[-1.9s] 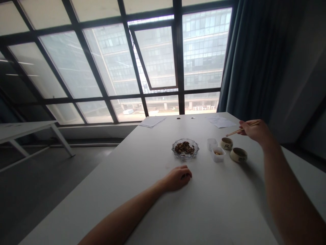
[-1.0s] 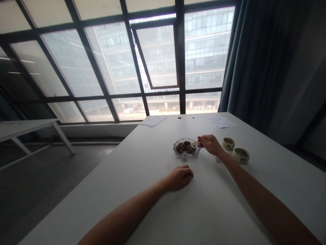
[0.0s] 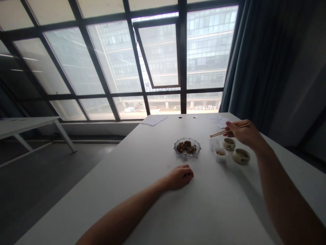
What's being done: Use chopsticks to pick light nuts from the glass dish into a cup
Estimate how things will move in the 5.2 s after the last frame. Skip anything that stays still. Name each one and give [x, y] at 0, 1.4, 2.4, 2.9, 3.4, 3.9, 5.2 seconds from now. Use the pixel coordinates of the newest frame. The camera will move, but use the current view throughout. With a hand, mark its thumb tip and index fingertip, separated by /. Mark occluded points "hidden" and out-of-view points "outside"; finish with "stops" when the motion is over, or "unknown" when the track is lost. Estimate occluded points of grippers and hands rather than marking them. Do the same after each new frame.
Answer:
pair of wooden chopsticks: [229, 131] [193, 147] [197, 146] [196, 146] [196, 145] [197, 146] [193, 144]
right hand: [223, 123]/[225, 129] [189, 145]/[192, 149] [190, 143]/[194, 148] [189, 144]/[194, 148] [189, 143]/[194, 147] [190, 140]/[195, 147] [191, 141]/[193, 146]

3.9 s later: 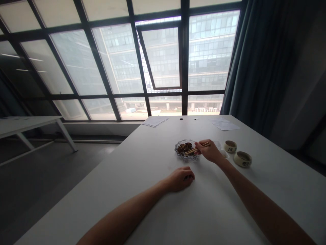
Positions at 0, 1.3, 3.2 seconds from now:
pair of wooden chopsticks: [199, 148] [195, 147] [235, 134]
right hand: [192, 143]/[197, 149] [193, 143]/[194, 149] [228, 127]/[230, 130]

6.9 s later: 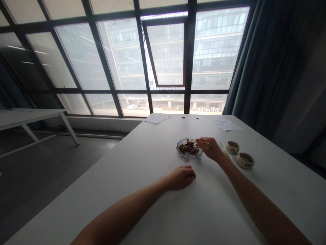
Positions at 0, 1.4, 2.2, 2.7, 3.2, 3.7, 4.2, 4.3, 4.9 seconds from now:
pair of wooden chopsticks: [200, 142] [201, 144] [211, 136] [250, 138] [239, 142] [206, 143] [195, 151] [194, 150] [223, 142]
small light nut: hidden hidden [192, 137] [226, 148] hidden hidden hidden hidden hidden
right hand: [196, 140]/[197, 147] [198, 140]/[198, 145] [209, 128]/[208, 135] [242, 129]/[245, 136] [231, 133]/[234, 139] [201, 139]/[201, 145] [192, 150]/[193, 154] [192, 150]/[194, 155] unknown

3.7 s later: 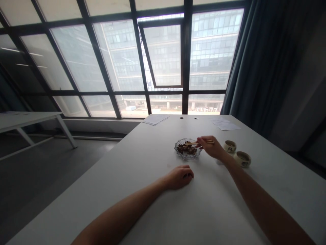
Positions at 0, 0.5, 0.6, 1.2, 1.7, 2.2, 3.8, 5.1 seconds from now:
pair of wooden chopsticks: [201, 143] [191, 150] [190, 150] [218, 141] [240, 134] [218, 132] [234, 139] [200, 142]
right hand: [196, 139]/[196, 145] [188, 150]/[189, 154] [188, 150]/[190, 155] unknown

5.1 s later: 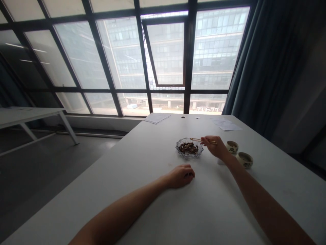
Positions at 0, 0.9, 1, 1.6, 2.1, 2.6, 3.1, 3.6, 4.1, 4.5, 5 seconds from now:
pair of wooden chopsticks: [204, 141] [239, 140] [235, 136] [200, 146] [198, 147] [198, 146] [198, 146] [199, 147] [220, 134] [241, 140] [208, 139]
right hand: [200, 139]/[202, 145] [227, 137]/[232, 145] [227, 133]/[229, 140] [196, 144]/[198, 150] [195, 144]/[195, 147] [196, 142]/[195, 147] [195, 142]/[196, 148] [195, 143]/[196, 148] [216, 129]/[216, 133] [232, 132]/[236, 137] [204, 137]/[204, 142]

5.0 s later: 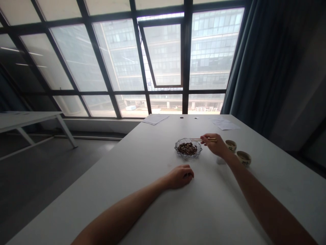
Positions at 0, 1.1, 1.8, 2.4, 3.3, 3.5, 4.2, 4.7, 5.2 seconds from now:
pair of wooden chopsticks: [204, 140] [216, 132] [204, 141] [199, 145] [225, 137] [231, 135] [199, 145] [196, 146] [197, 146]
right hand: [200, 137]/[200, 142] [213, 125]/[212, 130] [199, 136]/[200, 141] [195, 141]/[196, 146] unknown

